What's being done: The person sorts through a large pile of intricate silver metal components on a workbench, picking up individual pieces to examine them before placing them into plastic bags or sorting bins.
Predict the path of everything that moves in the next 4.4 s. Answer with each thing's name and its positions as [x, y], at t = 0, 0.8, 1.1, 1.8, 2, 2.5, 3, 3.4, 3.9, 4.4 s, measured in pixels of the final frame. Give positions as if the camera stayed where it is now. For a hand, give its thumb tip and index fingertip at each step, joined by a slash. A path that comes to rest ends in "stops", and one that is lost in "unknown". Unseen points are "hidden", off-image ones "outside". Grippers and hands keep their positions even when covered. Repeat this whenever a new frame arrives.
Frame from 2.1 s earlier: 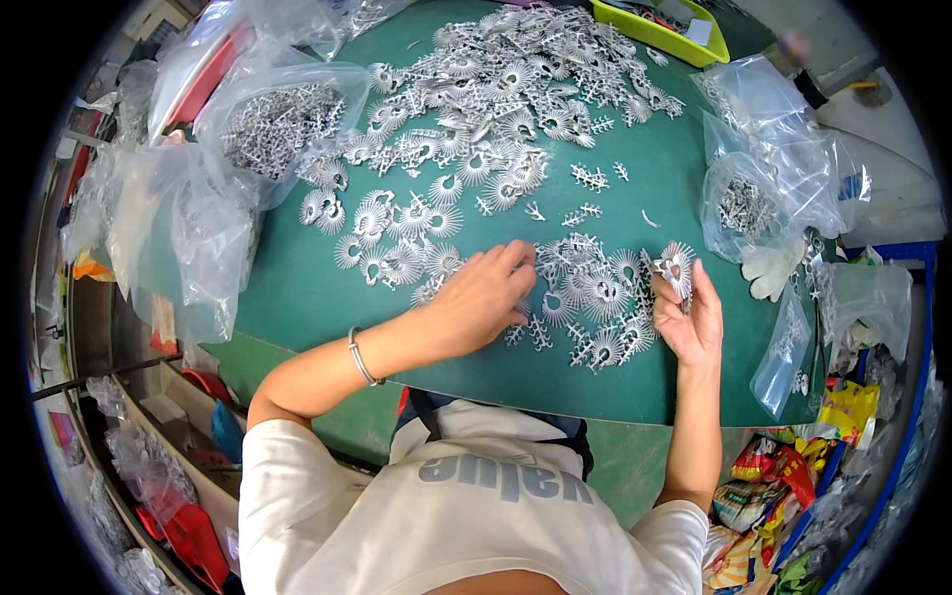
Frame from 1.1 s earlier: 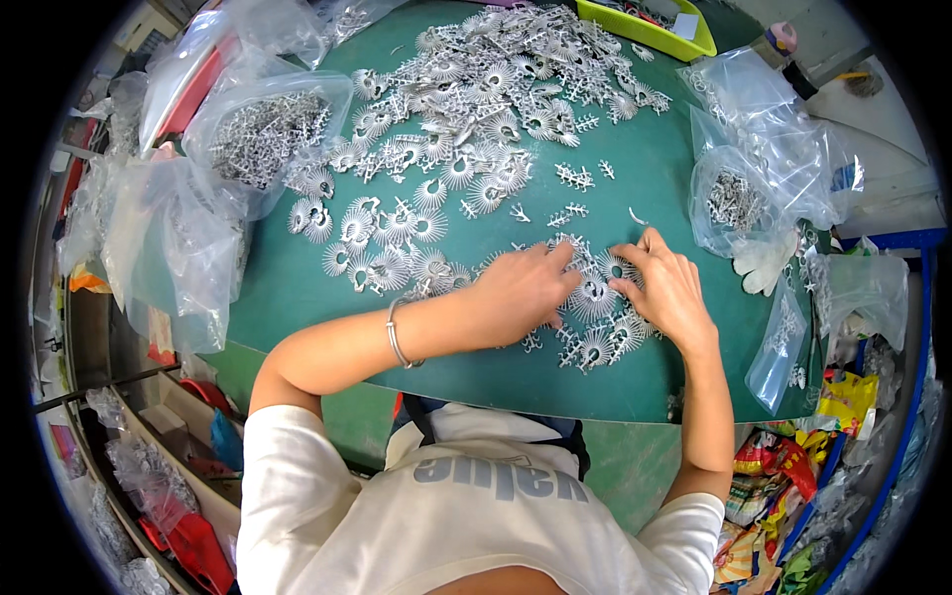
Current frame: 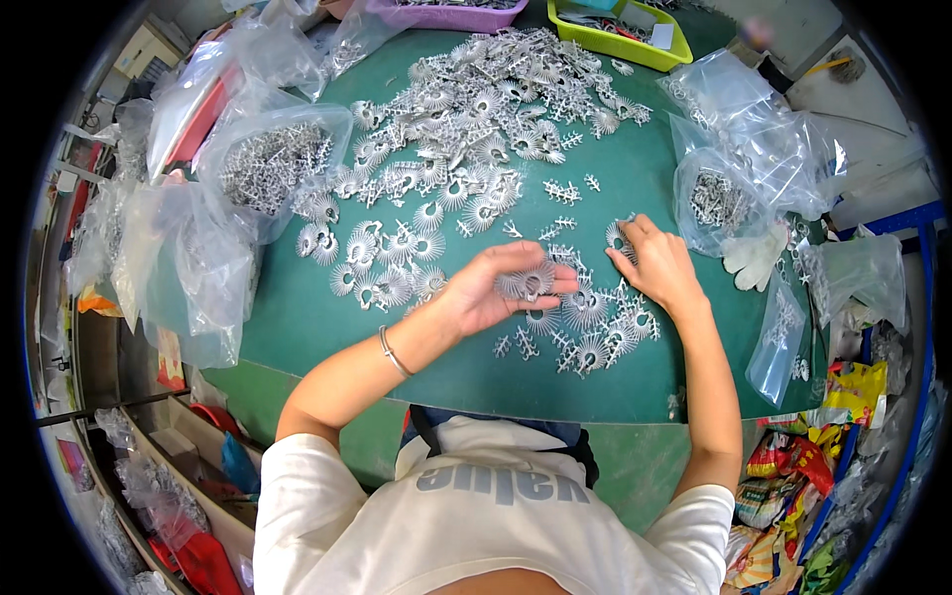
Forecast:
bunch of silver fan-shaped pieces: [622, 239] [629, 233] [682, 268] [600, 309] [653, 295] [702, 336] [698, 332] [579, 370] [560, 363] [545, 375]
bunch of silver fan-shaped pieces: [525, 281] [517, 272] [514, 269] [539, 272] [546, 273] [562, 276] [552, 305] hidden hidden hidden
left hand: [539, 248]/[551, 253] [559, 280]/[563, 274] [517, 232]/[527, 249] [560, 320]/[562, 286] [572, 324]/[571, 291] [565, 266]/[560, 259] [565, 266]/[585, 272] [586, 324]/[614, 335] [564, 319]/[582, 325] [554, 325]/[562, 350]
right hand: [615, 251]/[626, 231] [626, 239]/[630, 229] [696, 238]/[681, 233] [595, 319]/[606, 303] [630, 300]/[640, 296] [708, 307]/[698, 304] [719, 297]/[701, 297] [571, 343]/[577, 313] [650, 334]/[663, 318] [657, 340]/[650, 331]

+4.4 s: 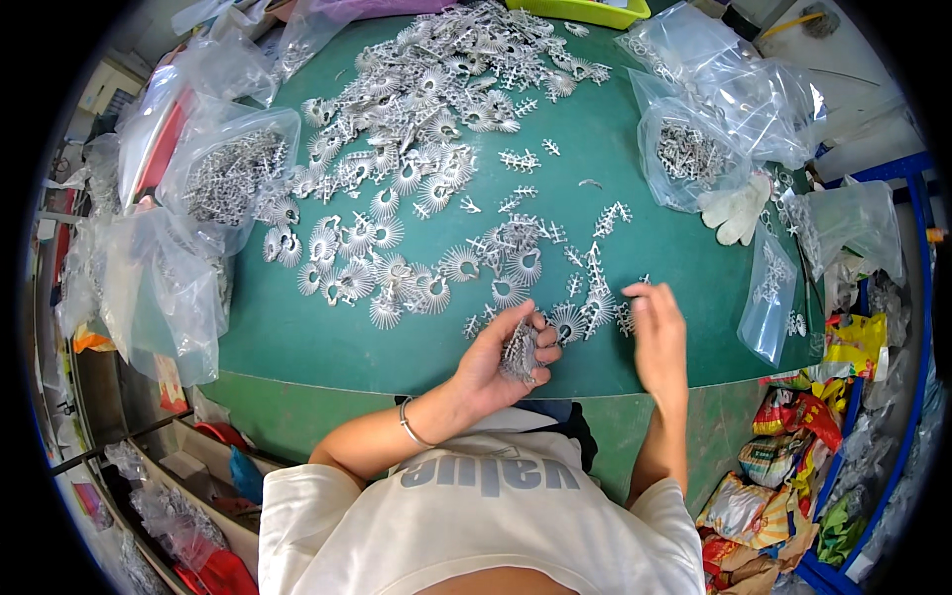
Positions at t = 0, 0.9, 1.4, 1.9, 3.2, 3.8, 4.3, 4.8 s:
bunch of silver fan-shaped pieces: [519, 353] [520, 362] [523, 361] [497, 358] [493, 348] [496, 322] [348, 336] [155, 266]
small stack of silver fan-shaped pieces: hidden [633, 296] [696, 307] [574, 328] [592, 280] hidden hidden hidden
left hand: [523, 300]/[534, 325] [531, 309]/[532, 347] [532, 310]/[537, 345] [499, 311]/[513, 329] [492, 306]/[504, 311] [485, 260]/[516, 264] [317, 310]/[340, 286] [126, 265]/[143, 247]
right hand: [637, 306]/[629, 296] [625, 301]/[641, 286] [712, 285]/[700, 292] [576, 341]/[575, 310] [604, 243]/[582, 250] [459, 330]/[473, 297] [426, 347]/[415, 308] [536, 287]/[558, 247]

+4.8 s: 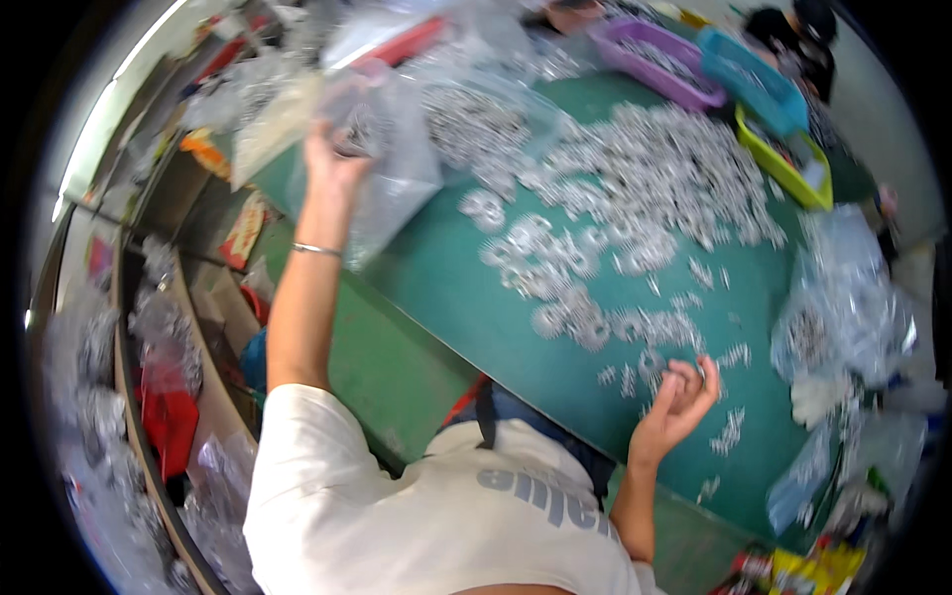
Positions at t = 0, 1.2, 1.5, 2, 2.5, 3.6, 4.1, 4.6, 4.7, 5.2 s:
stack of silver fan-shaped pieces: hidden hidden [713, 373] [672, 353] [723, 366] [746, 386] [669, 376] [579, 305] [580, 309] [655, 327]
left hand: [329, 113]/[350, 113] [596, 302]/[603, 293] [590, 304]/[602, 294] [578, 359]/[601, 326] [600, 340]/[617, 295] [547, 295]/[556, 281] [548, 331]/[550, 314] [510, 325]/[508, 316] [504, 330]/[505, 321] [486, 308]/[490, 290]
right hand: [673, 373]/[704, 353] [676, 365]/[671, 345] [721, 359]/[707, 358] [667, 369]/[676, 339] [721, 368]/[731, 373] [741, 378]/[738, 371] [692, 340]/[677, 354] [573, 308]/[595, 293] [574, 313]/[592, 298] [662, 299]/[649, 276]

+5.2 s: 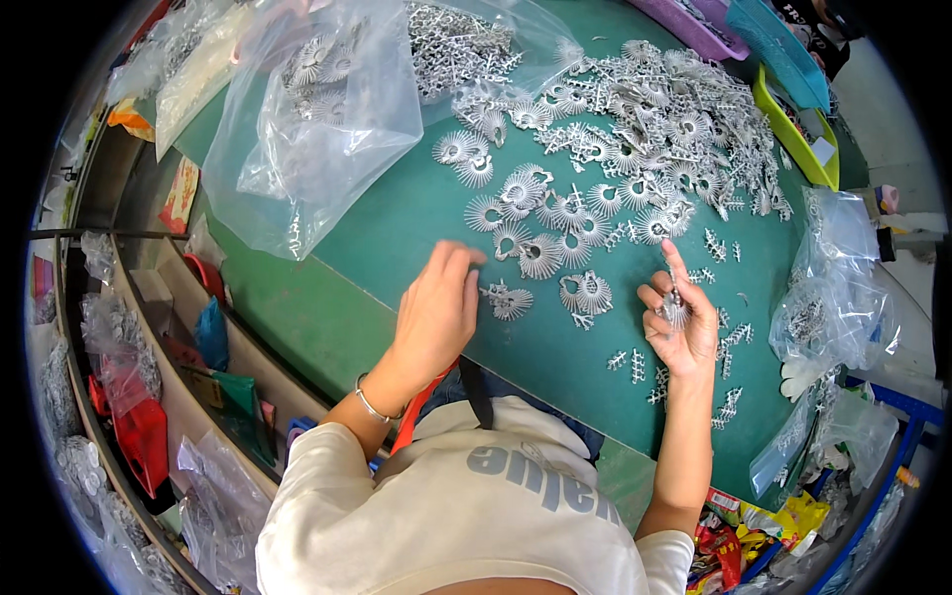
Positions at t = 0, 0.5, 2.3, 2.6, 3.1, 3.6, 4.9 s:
stack of silver fan-shaped pieces: [674, 309] [600, 291] [481, 267] [277, 100] hidden hidden hidden
left hand: [476, 283]/[481, 261] [544, 265]/[551, 237] [442, 221]/[474, 213] [238, 72]/[269, 66] [466, 220]/[502, 190] [559, 298]/[589, 274] [590, 243]/[611, 211]
right hand: [685, 280]/[669, 249] [597, 305]/[601, 269] [634, 339]/[647, 304] [627, 344]/[632, 316] [673, 243]/[693, 214] [645, 311]/[652, 281] [631, 191]/[643, 184]

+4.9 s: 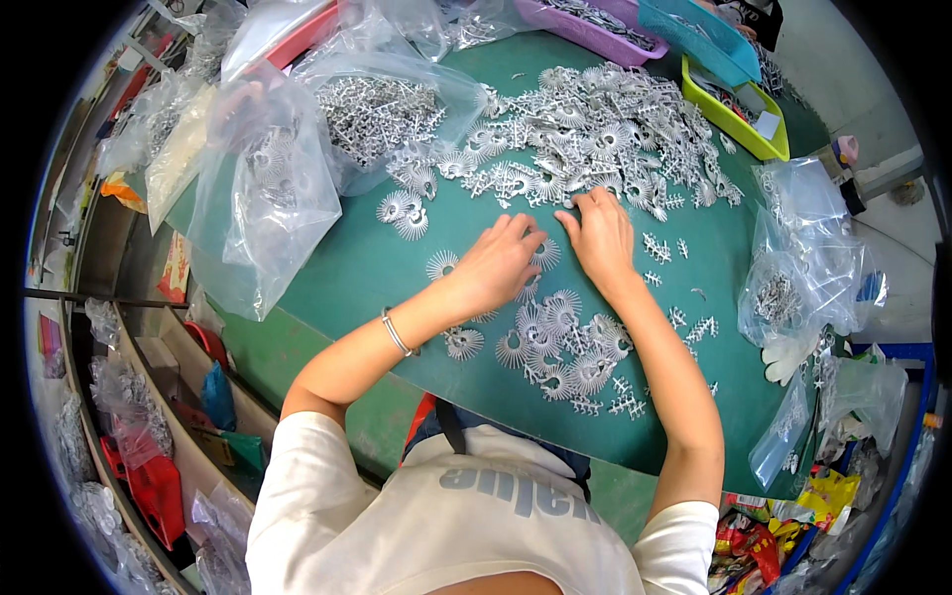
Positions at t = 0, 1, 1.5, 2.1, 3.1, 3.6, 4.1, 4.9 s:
handful of silver fan-shaped pieces: hidden hidden [582, 343] [597, 325] hidden hidden hidden [665, 357]
left hand: [531, 272]/[545, 237] [533, 282]/[552, 247] [541, 278]/[561, 250] [519, 277]/[533, 259] [555, 331]/[574, 344] [567, 343]/[572, 349] [595, 305]/[609, 281] [583, 323]/[593, 304]
right hand: [566, 215]/[577, 205] [683, 195]/[681, 181] [567, 366]/[574, 312] [578, 326]/[590, 299] [647, 346]/[645, 346] [652, 344]/[661, 325] [633, 364]/[627, 331] [647, 364]/[651, 351]

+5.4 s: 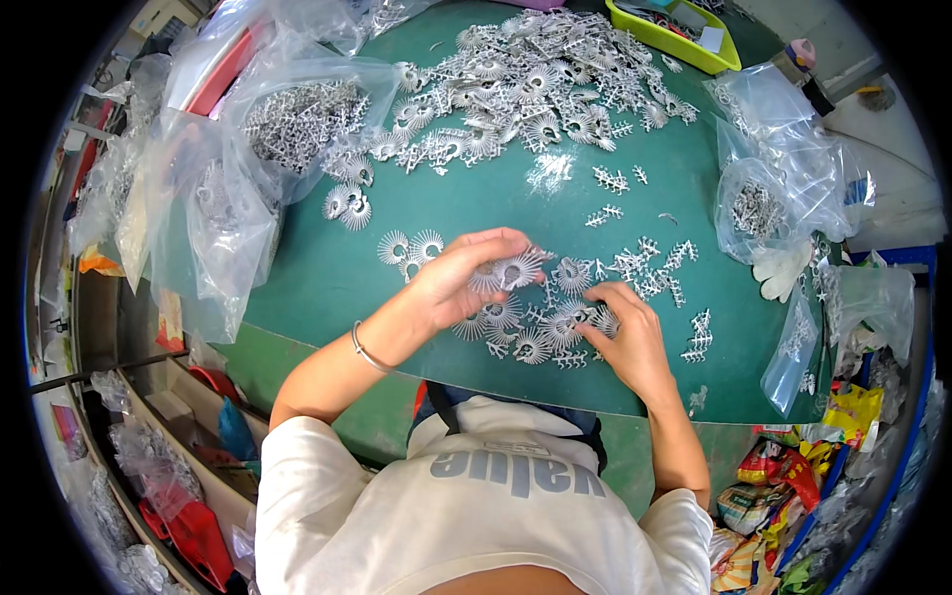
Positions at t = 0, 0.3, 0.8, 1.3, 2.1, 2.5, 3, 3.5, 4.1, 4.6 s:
handful of silver fan-shaped pieces: [507, 272] [516, 295] [524, 290] [537, 301] [534, 326] [518, 316] [497, 322] [482, 331] [525, 335] [573, 323]
handful of silver fan-shaped pieces: [601, 318] [620, 319] [665, 305] [613, 309] [652, 319] [647, 270] [625, 308] [618, 310] [645, 321] [580, 318]
left hand: [518, 242]/[532, 242] [528, 273]/[544, 261] [536, 298]/[544, 260] [548, 294]/[560, 285] [559, 320]/[564, 320] [528, 304]/[532, 299] [491, 283]/[515, 278] [511, 339]/[518, 317] [530, 351]/[543, 306] [564, 265]/[593, 284]
right hand: [582, 328]/[591, 302] [605, 325]/[611, 303] [634, 305]/[647, 290] [599, 296]/[590, 287] [611, 317]/[618, 308] [612, 276]/[619, 264] [612, 323]/[615, 302] [607, 333]/[607, 309] [622, 322]/[631, 305] [564, 330]/[570, 267]

